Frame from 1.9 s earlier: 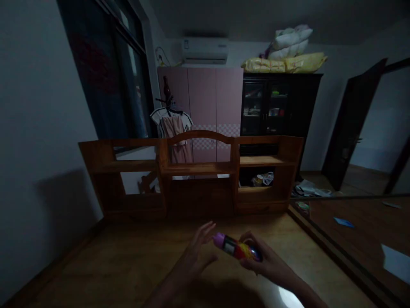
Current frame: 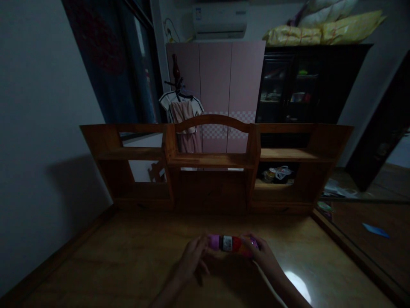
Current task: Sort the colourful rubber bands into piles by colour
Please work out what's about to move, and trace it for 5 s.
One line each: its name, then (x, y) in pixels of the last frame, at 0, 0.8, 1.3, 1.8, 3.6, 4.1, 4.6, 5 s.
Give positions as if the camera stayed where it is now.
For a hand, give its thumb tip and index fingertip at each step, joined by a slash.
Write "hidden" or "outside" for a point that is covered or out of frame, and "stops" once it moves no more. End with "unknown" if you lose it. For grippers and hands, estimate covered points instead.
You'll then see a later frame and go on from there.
clear plastic bottle: (238, 245) (236, 248) (240, 245) (242, 241) (115, 235) (106, 233) (137, 212) (139, 207)
purple bunny-ear bottle cap: (213, 242) (203, 243) (151, 255) (73, 273) stops
bunch of colourful rubber bands: (239, 245) (238, 248) (242, 246) (245, 242) (115, 230) (105, 232) (140, 209) (142, 203)
left hand: (210, 237)/(215, 234) (203, 233)/(209, 251) unknown
right hand: (243, 238)/(240, 241) (241, 239)/(239, 245) (245, 236)/(241, 242) (249, 234)/(244, 238) (106, 238)/(113, 210) (102, 242)/(107, 213) (132, 209)/(145, 200) (135, 205)/(144, 197)

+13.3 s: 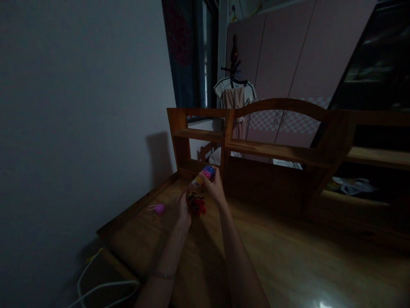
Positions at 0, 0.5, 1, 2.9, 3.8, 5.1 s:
right hand: (203, 175)/(208, 169) (198, 177)/(200, 173) (198, 178)/(202, 172) (202, 176)/(207, 168) (202, 176)/(206, 169) (200, 178)/(203, 174)

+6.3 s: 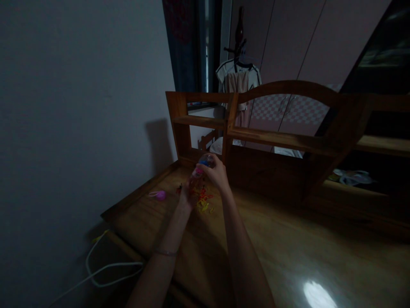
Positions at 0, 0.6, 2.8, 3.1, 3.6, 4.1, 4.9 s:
right hand: (199, 165)/(205, 156) (199, 165)/(204, 158) (201, 166)/(206, 158) (201, 166)/(206, 158) (202, 166)/(212, 152) (203, 165)/(212, 153) (204, 165)/(207, 161)

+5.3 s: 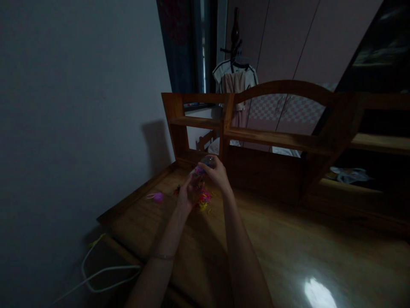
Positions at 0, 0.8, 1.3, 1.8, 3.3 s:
clear plastic bottle: (204, 167) (198, 167) (195, 168) (198, 167) (200, 165)
right hand: (201, 164)/(205, 158) (195, 167)/(201, 157) (192, 171)/(196, 158) (194, 169)/(199, 158) (197, 166)/(202, 156)

